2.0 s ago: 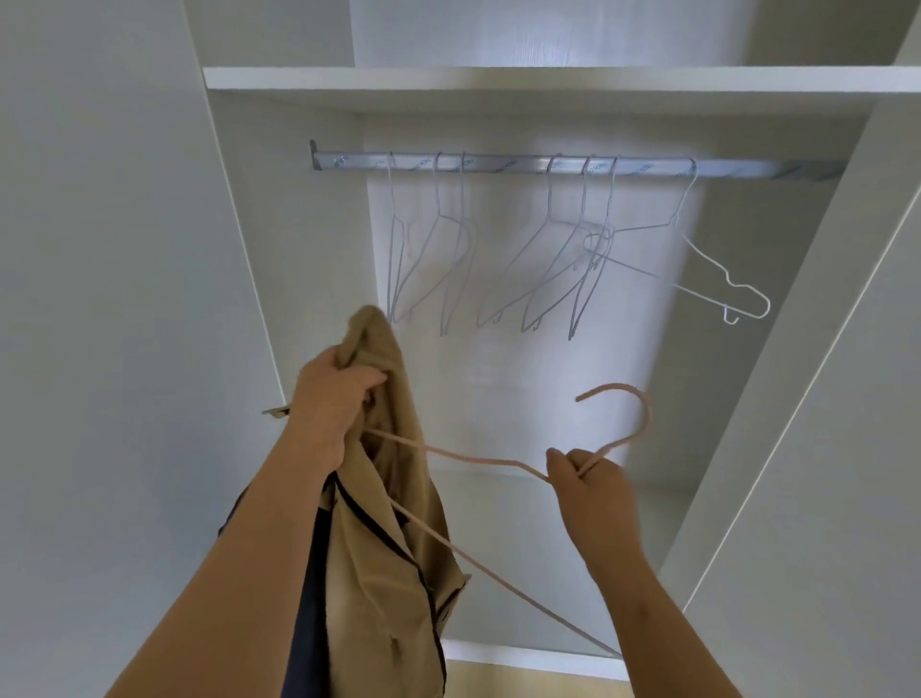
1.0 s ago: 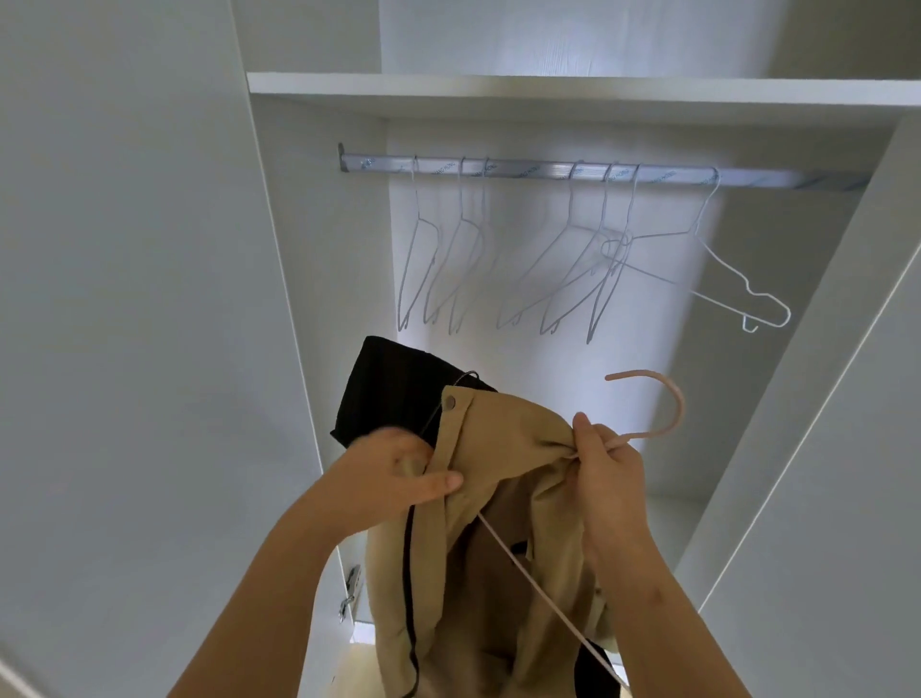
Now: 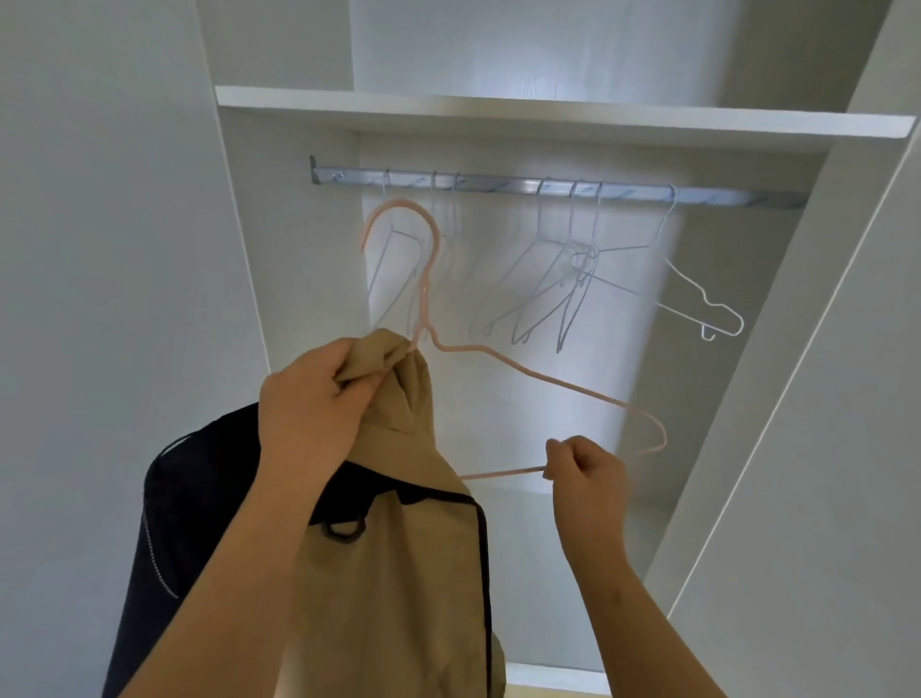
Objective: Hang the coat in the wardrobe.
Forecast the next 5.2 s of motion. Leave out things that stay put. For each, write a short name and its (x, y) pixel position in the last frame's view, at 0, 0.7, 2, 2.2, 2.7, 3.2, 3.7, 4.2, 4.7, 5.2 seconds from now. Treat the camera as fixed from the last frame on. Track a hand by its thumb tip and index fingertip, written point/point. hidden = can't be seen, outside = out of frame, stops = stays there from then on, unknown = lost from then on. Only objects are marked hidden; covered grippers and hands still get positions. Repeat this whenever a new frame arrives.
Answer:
tan and black coat: (353, 547) (280, 535) (340, 539) (354, 539) (413, 528) (428, 520) (439, 548) (460, 576) (459, 556) (414, 534)
pink hanger: (432, 348) (368, 298) (333, 339) (364, 372) (435, 343) (456, 360) (465, 393) (495, 423) (500, 414) (448, 371)
left hand: (379, 352)/(375, 350) (303, 309)/(307, 313) (303, 368)/(286, 361) (302, 378)/(284, 393) (373, 352)/(364, 365) (407, 364)/(410, 365) (411, 388)/(422, 372) (451, 522)/(475, 488) (461, 414)/(434, 432) (412, 373)/(396, 392)
right hand: (553, 444)/(558, 482) (386, 422)/(396, 355) (503, 402)/(508, 431) (519, 392)/(526, 424) (541, 352)/(519, 365) (493, 348)/(497, 370) (499, 350)/(498, 402) (535, 394)/(528, 431) (576, 368)/(557, 405) (542, 358)/(511, 357)

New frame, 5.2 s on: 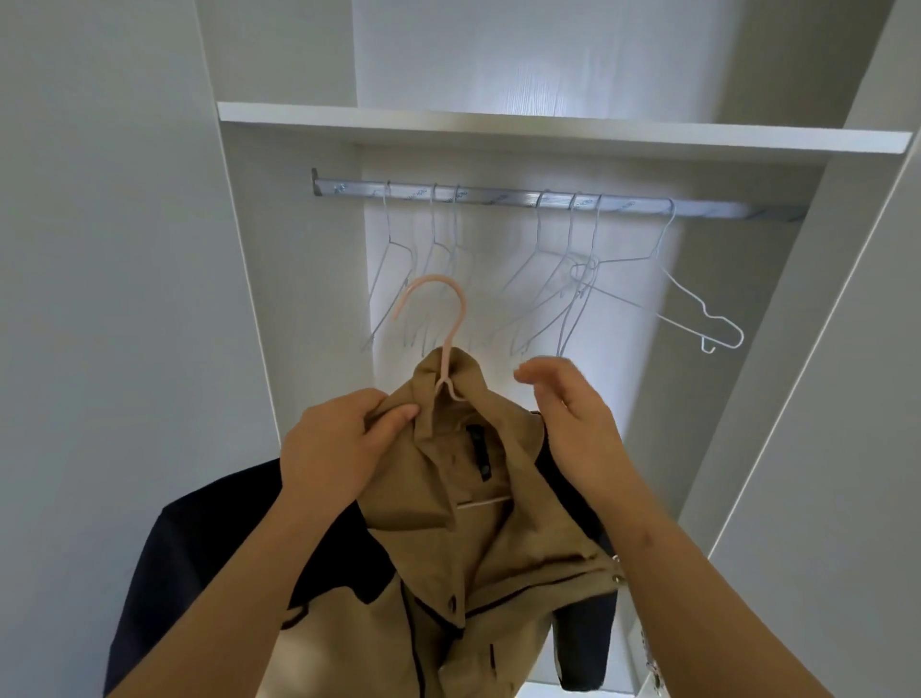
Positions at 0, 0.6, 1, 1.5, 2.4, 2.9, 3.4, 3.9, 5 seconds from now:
tan and black coat: (410, 554) (433, 567) (379, 538) (295, 391) (325, 278) (335, 304) (320, 303) (309, 353) (309, 353)
pink hanger: (446, 386) (442, 437) (343, 403) (317, 256) (328, 165) (322, 202) (322, 202) (322, 202) hidden
left hand: (410, 388)/(394, 407) (372, 412)/(366, 409) (289, 412)/(305, 409) (240, 329)/(259, 327) (292, 249)/(301, 243) (297, 280)/(305, 269) (296, 314)/(307, 303) (296, 431)/(309, 424) outside
right hand: (540, 374)/(509, 373) (508, 443)/(508, 496) (403, 464)/(389, 489) (321, 331)/(312, 341) (328, 217)/(321, 228) (325, 270)/(314, 266) (328, 310)/(323, 297) (326, 439)/(320, 436) unknown

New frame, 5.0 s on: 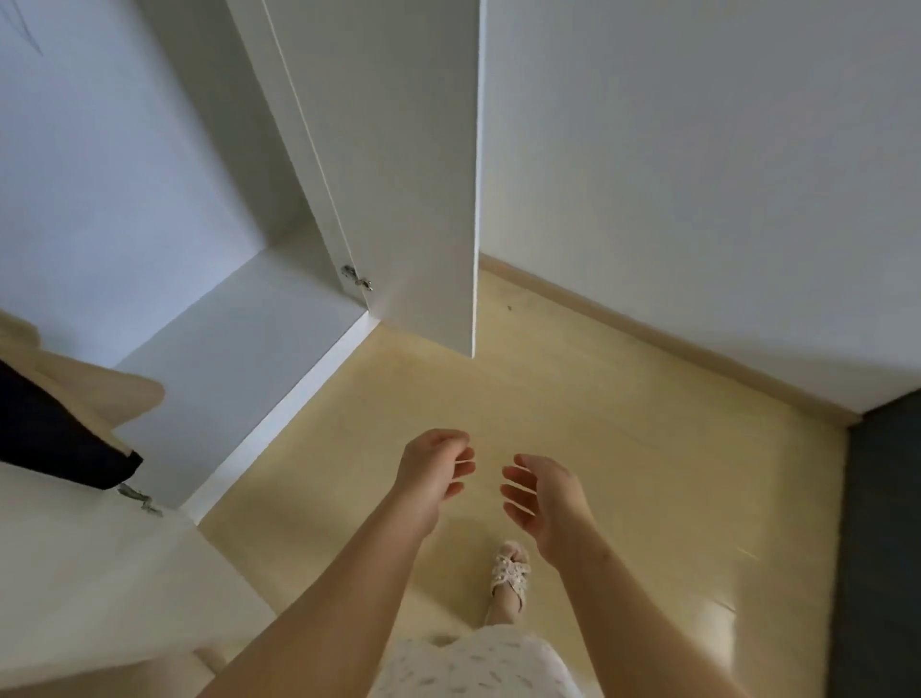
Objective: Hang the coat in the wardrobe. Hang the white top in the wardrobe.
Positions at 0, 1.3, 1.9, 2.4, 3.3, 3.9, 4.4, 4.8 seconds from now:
left hand: (463, 440)/(472, 438) outside outside outside outside outside unknown
right hand: (519, 463)/(509, 462) outside outside outside outside outside unknown

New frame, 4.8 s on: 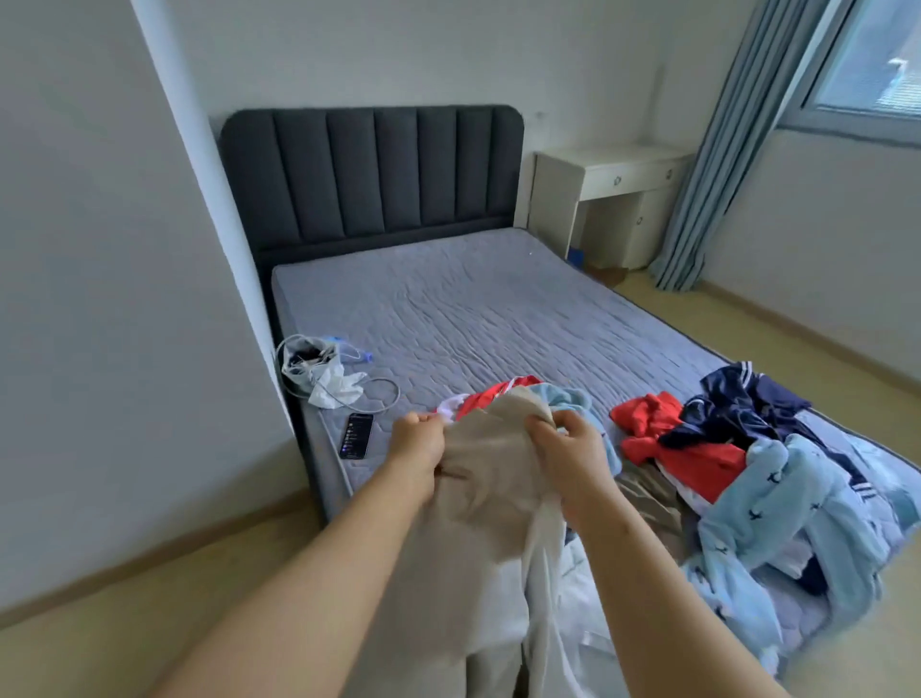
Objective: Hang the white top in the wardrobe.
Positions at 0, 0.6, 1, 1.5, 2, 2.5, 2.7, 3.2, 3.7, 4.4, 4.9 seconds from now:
white top with navy lettering: (482, 561) (507, 664) (490, 643) (471, 597) (528, 295) (505, 524) (478, 587) (466, 636) (482, 626) (472, 615) (390, 620)
left hand: (449, 419)/(449, 422) (452, 513)/(456, 497) (488, 568)/(475, 569) (428, 454)/(435, 432) outside (530, 392)/(492, 398) (495, 461)/(483, 468) (466, 471)/(467, 513) (482, 536)/(480, 514) (412, 570)/(427, 568) (266, 526)/(263, 520)
right hand: (529, 419)/(531, 429) (494, 562)/(489, 571) (503, 471)/(497, 474) (528, 416)/(513, 409) outside (632, 374)/(610, 393) (586, 445)/(559, 460) (501, 530)/(496, 467) (540, 498)/(544, 497) (538, 507)/(528, 505) (421, 518)/(412, 541)

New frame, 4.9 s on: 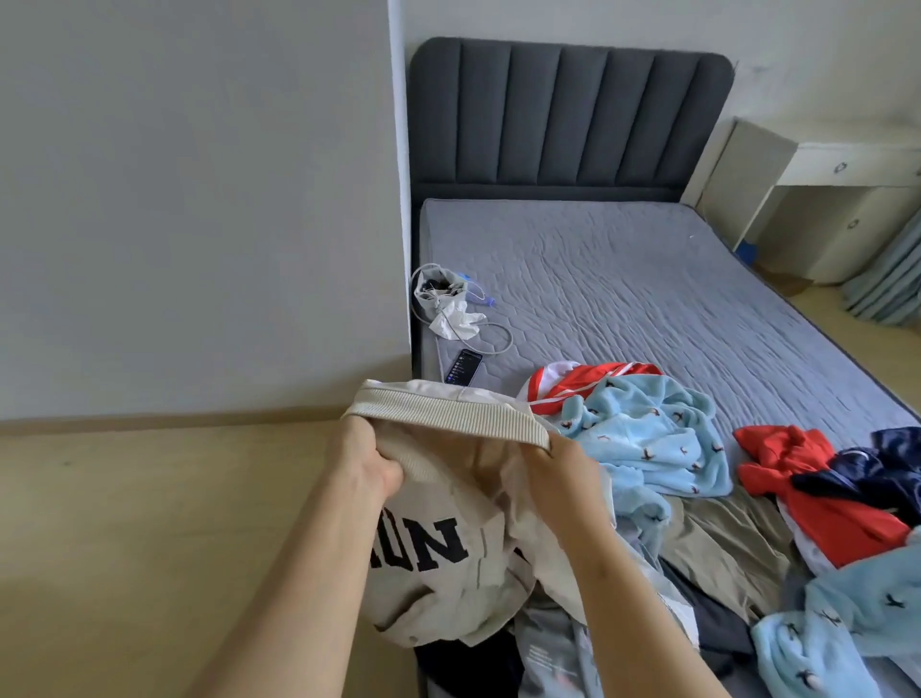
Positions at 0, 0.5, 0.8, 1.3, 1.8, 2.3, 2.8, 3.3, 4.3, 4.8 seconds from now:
white top with navy lettering: (468, 518) (15, 539) outside outside outside hidden hidden hidden hidden hidden
left hand: (395, 398)/(396, 391) outside outside outside unknown
right hand: (527, 436)/(513, 453) (60, 376)/(51, 386) outside outside outside unknown

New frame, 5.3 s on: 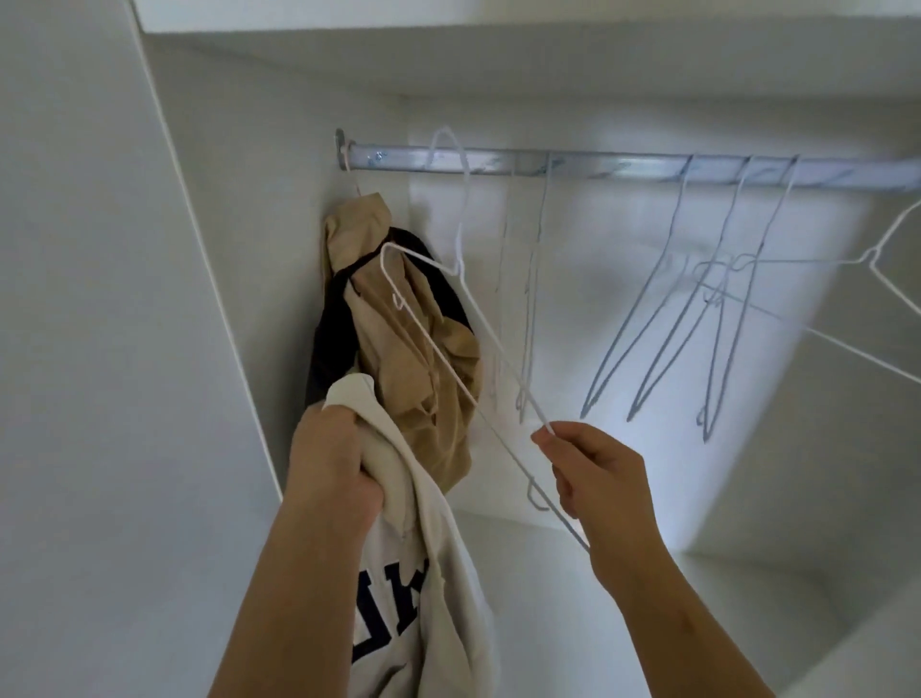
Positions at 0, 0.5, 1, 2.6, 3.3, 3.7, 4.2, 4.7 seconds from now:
white top with navy lettering: (410, 561) outside outside (456, 646) (446, 665) outside outside outside
white hanger: (463, 324) (472, 489) (491, 506) (685, 576) (701, 565) (647, 578) (676, 550) (739, 536)
left hand: (355, 389)/(362, 379) (425, 508)/(416, 453) (510, 557)/(557, 564) (456, 439)/(450, 434) (457, 448)/(446, 431) (632, 506)/(630, 475) outside/(874, 635) (911, 666)/(806, 691)
right hand: (541, 429)/(531, 434) outside outside (908, 659)/outside outside (820, 652)/outside (879, 661)/outside outside

